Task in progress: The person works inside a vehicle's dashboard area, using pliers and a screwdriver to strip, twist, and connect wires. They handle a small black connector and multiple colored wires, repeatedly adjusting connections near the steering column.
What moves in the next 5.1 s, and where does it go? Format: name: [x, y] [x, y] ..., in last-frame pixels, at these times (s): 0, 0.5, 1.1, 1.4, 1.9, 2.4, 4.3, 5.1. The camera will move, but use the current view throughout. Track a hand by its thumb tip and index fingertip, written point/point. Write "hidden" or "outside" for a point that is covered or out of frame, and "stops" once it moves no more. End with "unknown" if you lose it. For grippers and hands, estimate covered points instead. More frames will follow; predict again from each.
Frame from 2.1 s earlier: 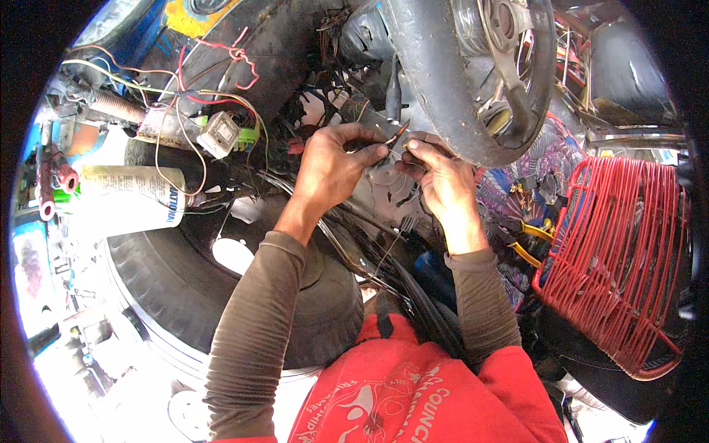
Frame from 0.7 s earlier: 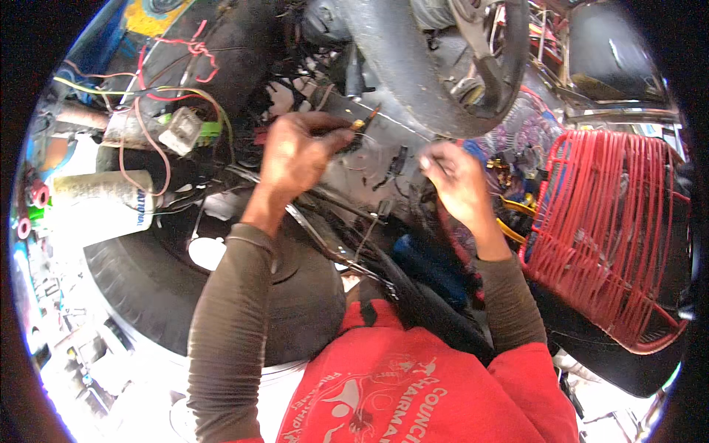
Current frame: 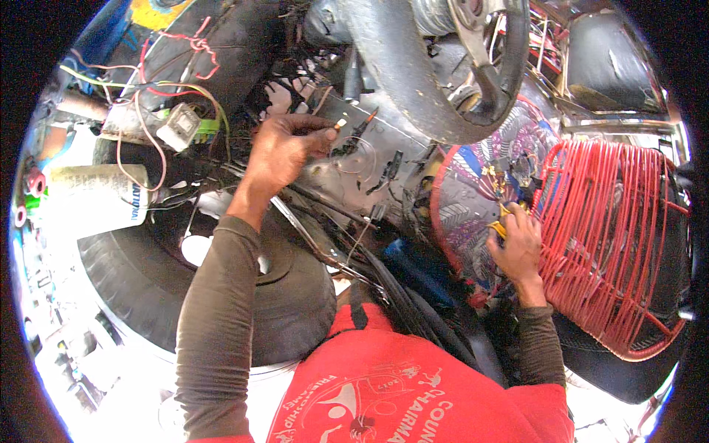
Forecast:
yellow-handled wire stripper pliers: [498, 218] [395, 181] [393, 158] [396, 157] [396, 155] [397, 157] [380, 159] [386, 151]
wire with brass terminal: [338, 125] [342, 127] [341, 125] [342, 126] [345, 116] [347, 116] [352, 121] [353, 114]
left hand: [334, 135]/[329, 129] [337, 137]/[337, 135] [332, 132]/[338, 132] [334, 133]/[337, 132] [340, 126]/[341, 123] [342, 126]/[340, 122] [343, 132]/[342, 126] [345, 126]/[342, 120]
right hand: [491, 232]/[504, 214] [404, 214]/[416, 200] [406, 186]/[417, 170] [410, 185]/[420, 170] [408, 185]/[418, 169] [408, 188]/[418, 172] [379, 192]/[399, 186] [396, 187]/[405, 169]

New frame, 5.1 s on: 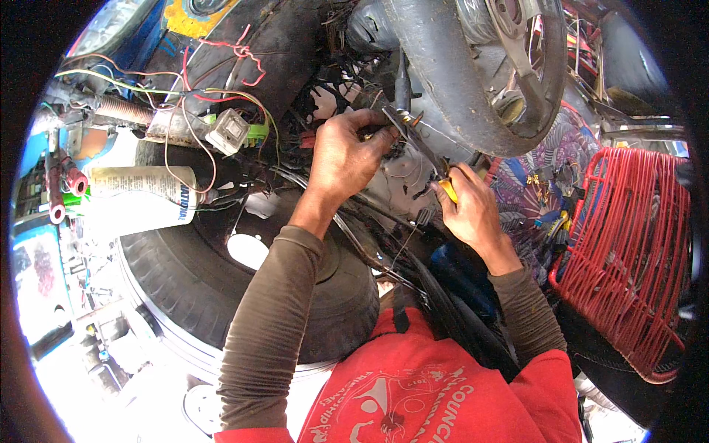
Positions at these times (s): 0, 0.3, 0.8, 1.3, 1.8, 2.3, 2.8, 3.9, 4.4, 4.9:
yellow-handled wire stripper pliers: [435, 161] [436, 165] [441, 174] [431, 169] [432, 169] [432, 170] [429, 171] [428, 171] [428, 158] [426, 159]
wire with brass terminal: [401, 122] [401, 133] [387, 132] [387, 121] [391, 121] [391, 120] [388, 121] [384, 117] [393, 123] [394, 122]
left hand: [394, 134]/[391, 127] [390, 140]/[390, 131] [374, 137]/[370, 131] [379, 128]/[377, 124] [383, 132]/[382, 126] [384, 130]/[382, 123] [381, 132]/[373, 123] [378, 128]/[376, 120] [387, 136]/[384, 123] [387, 136]/[386, 123]
right hand: [443, 194]/[452, 177] [442, 203]/[444, 173] [433, 204]/[437, 183] [443, 201]/[447, 177] [440, 199]/[448, 178] [440, 200]/[448, 180] [439, 208]/[444, 188] [434, 207]/[443, 189] [444, 200]/[448, 165] [445, 202]/[446, 175]

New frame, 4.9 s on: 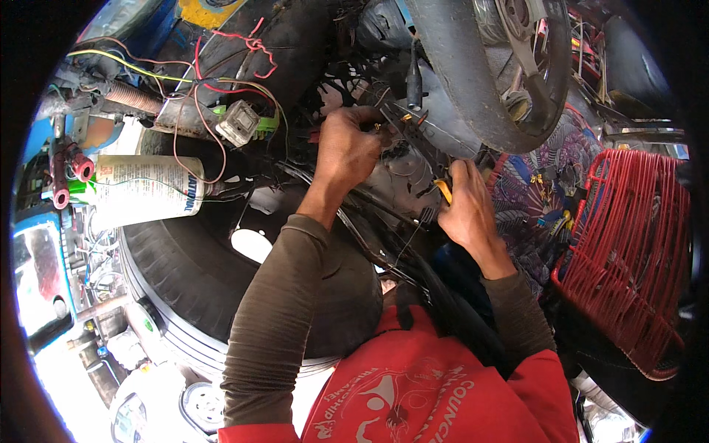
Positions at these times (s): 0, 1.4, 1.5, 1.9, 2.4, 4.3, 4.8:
yellow-handled wire stripper pliers: [432, 156] [535, 221] stops
wire with brass terminal: [403, 119] [381, 163] [377, 165] [391, 144] [400, 136] [396, 130] [403, 110]
small black connector: hidden hidden [573, 189] [592, 205] [565, 205] [417, 186] [427, 179]
left hand: [396, 132]/[395, 120] [373, 162]/[377, 150] [366, 160]/[370, 149] [391, 144]/[386, 135] [392, 141]/[386, 135] [394, 131]/[398, 141] [404, 113]/[407, 120]
right hand: [450, 200]/[452, 173] [581, 196]/[583, 180] [579, 198]/[577, 186] [583, 206]/[593, 196] [557, 212]/[566, 192] [402, 201]/[411, 182] [412, 187]/[417, 166]

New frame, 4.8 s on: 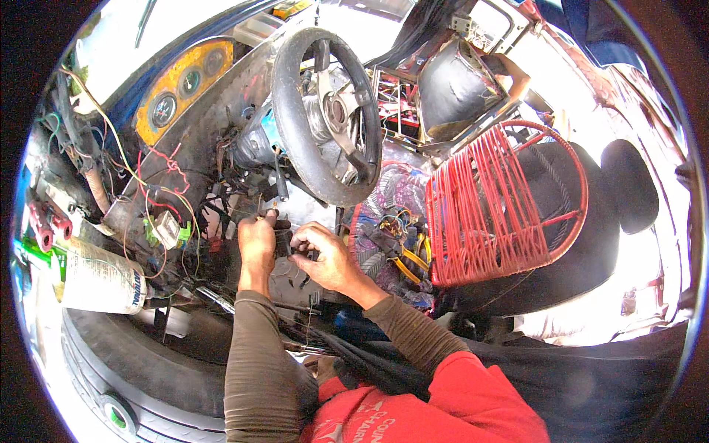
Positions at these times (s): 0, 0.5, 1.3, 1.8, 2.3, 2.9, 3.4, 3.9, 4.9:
wire with brass terminal: [273, 210] [263, 208] [261, 214] [269, 214] [277, 215] [276, 223] [269, 216] [260, 218] [259, 216]
small black connector: [304, 250] [287, 250] [278, 246] [285, 245] [296, 245] [285, 245] [276, 237] [276, 242] [306, 252]
left hand: [274, 212]/[276, 218] [262, 208]/[272, 214] [259, 219]/[271, 219] [267, 212]/[279, 202] [275, 215]/[289, 212] [271, 221]/[281, 218] [267, 217]/[271, 215] [258, 222]/[267, 220] [262, 222]/[274, 223]
right hand: [295, 260]/[294, 243] [286, 262]/[287, 248] [288, 264]/[285, 245] [295, 258]/[289, 239] [303, 259]/[305, 249] [298, 264]/[286, 247] [293, 257]/[283, 249] [291, 260]/[279, 245] [303, 256]/[295, 245]

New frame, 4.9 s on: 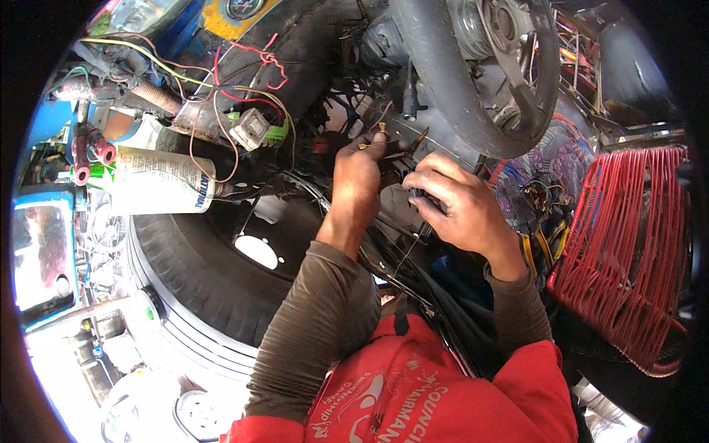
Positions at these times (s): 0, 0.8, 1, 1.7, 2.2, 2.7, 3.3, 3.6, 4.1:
wire with brass terminal: [381, 127] [384, 146] [369, 154] [377, 163] [387, 162] [386, 168] [382, 172] [368, 168] [376, 142]
small black connector: [422, 194] [395, 187] [403, 181] [401, 166] [405, 161] [401, 165] [393, 167] [392, 179] [399, 172]
left hand: [383, 135]/[398, 140] [382, 145]/[397, 148] [363, 156]/[371, 153] [369, 160]/[376, 163] [377, 162]/[379, 168] [380, 171]/[381, 168] [375, 176]/[375, 170] [366, 171]/[375, 157] [383, 156]/[380, 133]
right hand: [417, 196]/[411, 181] [405, 209]/[395, 203] [414, 204]/[406, 198] [410, 194]/[410, 179] [416, 184]/[426, 168] [414, 183]/[422, 166] [405, 185]/[410, 169] [411, 195]/[400, 191] [402, 201]/[407, 185]

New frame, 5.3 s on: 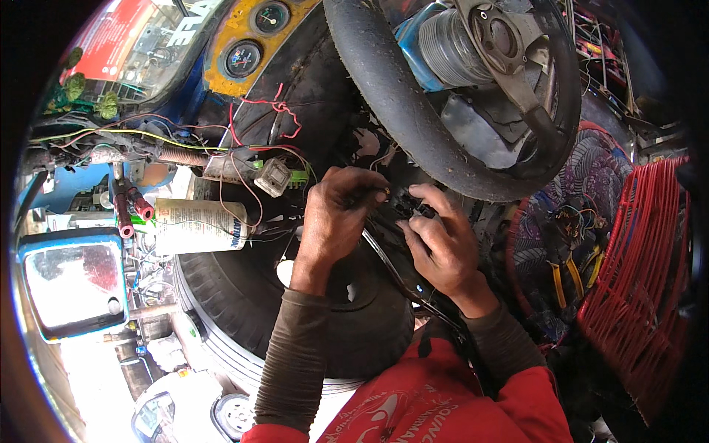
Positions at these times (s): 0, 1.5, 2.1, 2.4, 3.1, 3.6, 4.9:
wire with brass terminal: [385, 192] [398, 190] [403, 193] [401, 194] [402, 197] [405, 196] [407, 200]
small black connector: [408, 204] [416, 194] [419, 192] [419, 188] [417, 198] stops
left hand: [380, 200]/[382, 183] [385, 189]/[379, 179] [389, 190]/[388, 179] [382, 183]/[385, 152] [383, 189]/[382, 174] [384, 192]/[382, 172] [396, 196]/[393, 167]
right hand: [404, 227]/[415, 222] [425, 206]/[432, 205] [427, 204]/[434, 203] [429, 201]/[435, 200] [418, 222]/[422, 203] [420, 220]/[430, 211] [419, 227]/[427, 216]

